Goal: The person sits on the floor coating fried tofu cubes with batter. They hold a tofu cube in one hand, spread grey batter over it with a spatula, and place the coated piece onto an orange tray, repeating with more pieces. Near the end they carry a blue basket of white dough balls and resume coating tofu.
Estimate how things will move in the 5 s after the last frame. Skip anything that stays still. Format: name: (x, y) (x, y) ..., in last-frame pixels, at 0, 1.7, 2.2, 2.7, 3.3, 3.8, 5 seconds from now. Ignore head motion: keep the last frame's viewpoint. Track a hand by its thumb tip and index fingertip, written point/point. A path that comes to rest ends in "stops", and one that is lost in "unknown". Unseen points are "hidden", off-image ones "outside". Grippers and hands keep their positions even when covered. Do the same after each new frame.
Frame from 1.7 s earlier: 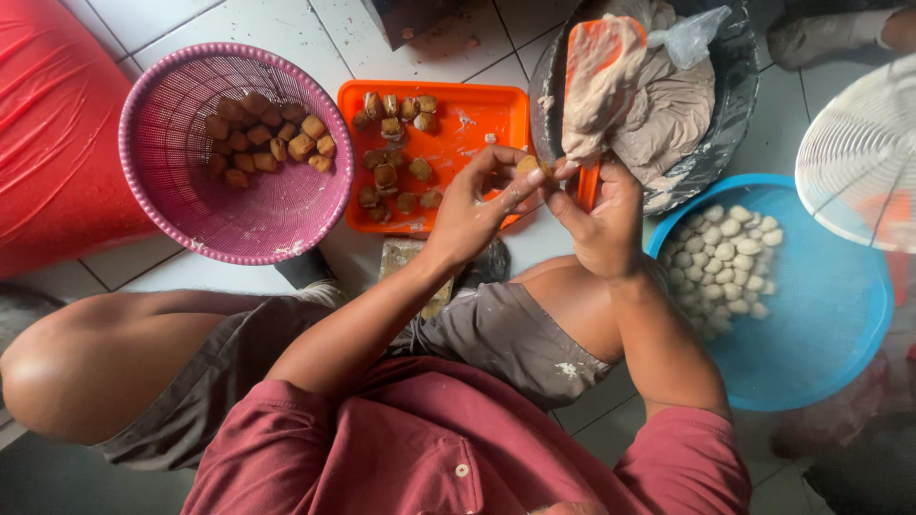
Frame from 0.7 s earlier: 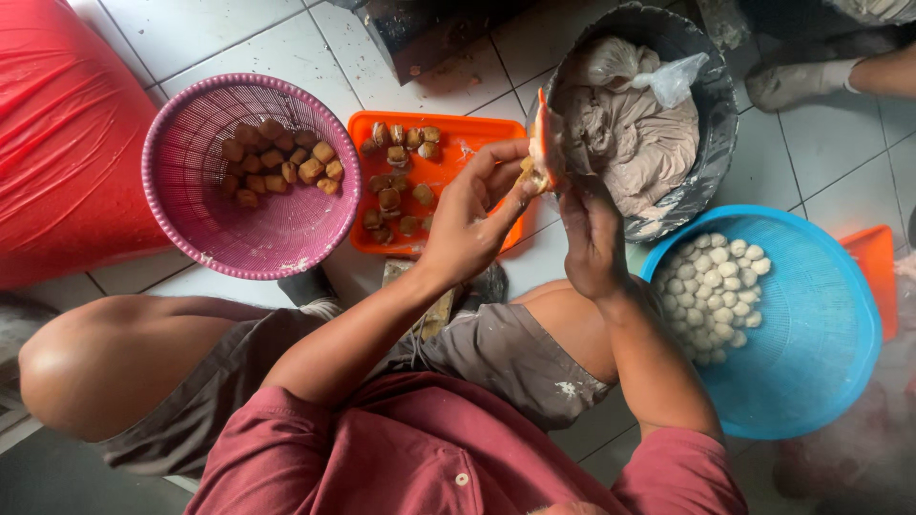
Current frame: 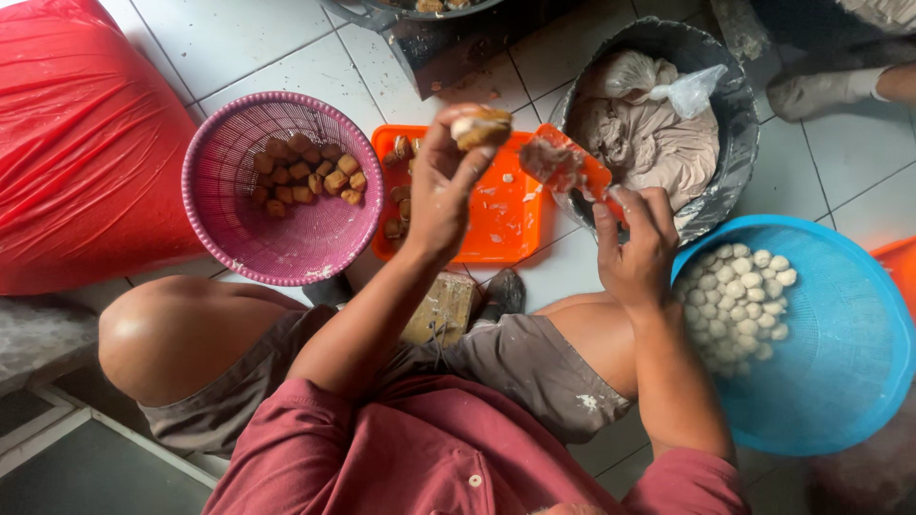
orange spatula: (577, 173) (814, 443) (521, 259) (538, 223) (545, 218) stops
right hand: (602, 206)/(614, 190) (819, 453)/(786, 424) (533, 273)/(534, 272) (510, 218)/(520, 235) (653, 361)/(642, 363) outside outside

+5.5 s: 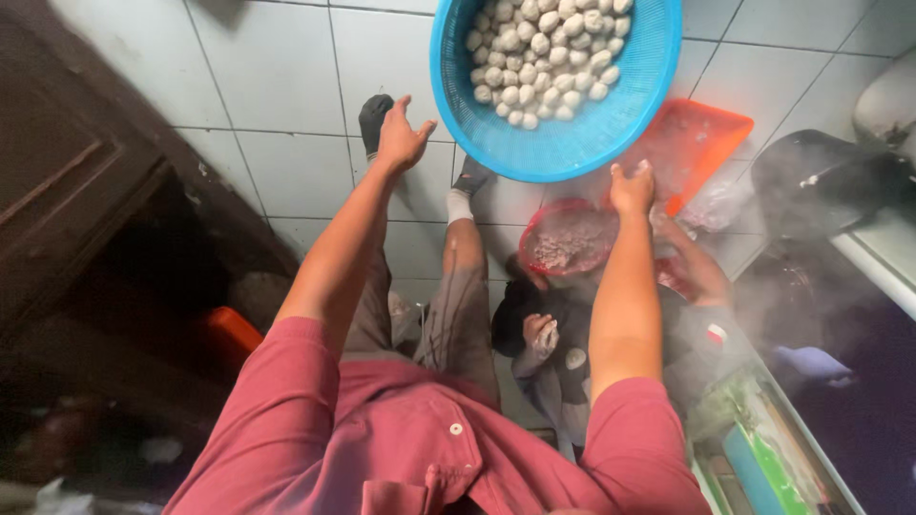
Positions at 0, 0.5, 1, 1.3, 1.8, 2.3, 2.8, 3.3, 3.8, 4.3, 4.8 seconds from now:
blue plastic basket: (555, 60) (543, 86) (541, 81) (558, 79) (560, 67) (549, 79) (490, 198) (216, 378) outside outside outside
pile of white dough balls: (545, 56) (529, 84) (534, 58) (546, 57) (551, 36) (539, 53) (484, 132) (233, 276) outside outside outside
right hand: (610, 153)/(647, 145) (610, 142)/(638, 117) (603, 171)/(626, 140) (620, 176)/(644, 140) (625, 173)/(651, 136) (626, 186)/(653, 146) (645, 247)/(668, 192) (536, 391)/(487, 324) outside outside outside

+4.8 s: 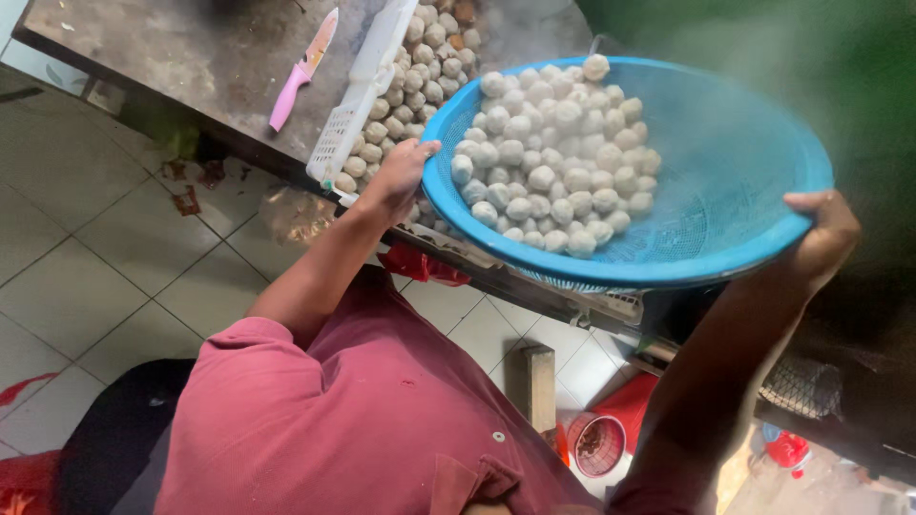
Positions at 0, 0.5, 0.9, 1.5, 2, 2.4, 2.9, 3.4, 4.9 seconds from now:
blue plastic basket: (627, 175) (671, 100) (697, 105) (719, 239) (642, 465) (457, 507) (412, 510) (435, 510) (435, 510)
pile of white dough balls: (555, 154) (509, 89) (471, 104) (436, 143) (436, 143) (436, 143) hidden hidden hidden
left hand: (439, 142)/(443, 153) (454, 147)/(468, 155) (492, 185)/(515, 199) (505, 248)/(515, 257) (556, 350)/(551, 348) (496, 396)/(492, 387) (368, 323)/(359, 311) (376, 322)/(368, 314) (632, 440)/(632, 431)
right hand: (808, 196)/(808, 194) (813, 3)/outside (785, 12)/outside (772, 256)/(786, 237) outside outside (403, 513)/(397, 505) (401, 489)/(389, 480) outside

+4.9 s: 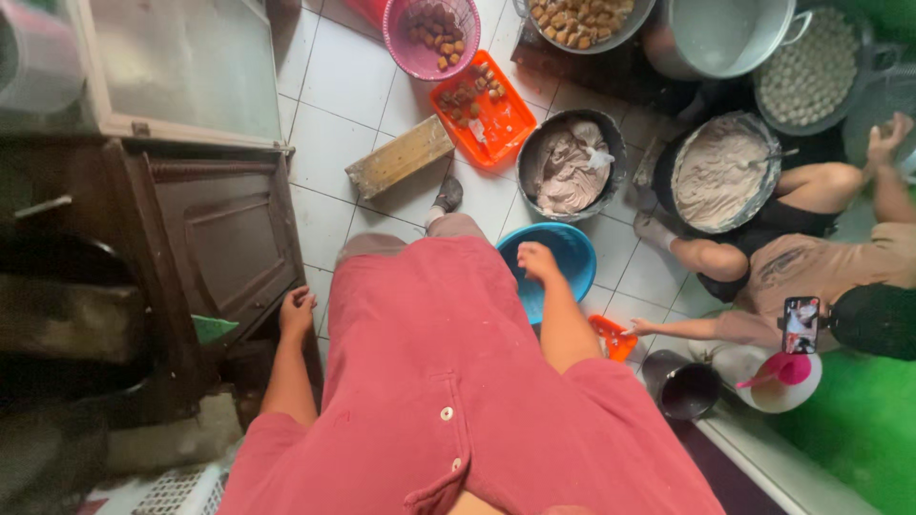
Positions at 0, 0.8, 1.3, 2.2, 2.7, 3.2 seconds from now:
orange spatula: (479, 133) (479, 133) (479, 133) (510, 149) (550, 204) (545, 205)
left hand: (324, 269)/(316, 255) outside (463, 61)/(469, 56) (452, 104)/(452, 102) (439, 108)/(438, 102) (429, 98)/(419, 94)
right hand: (505, 232)/(500, 226) (520, 229)/(517, 230) (496, 146)/(502, 146) (509, 158)/(509, 159) (544, 213)/(554, 210) (547, 204)/(544, 204)

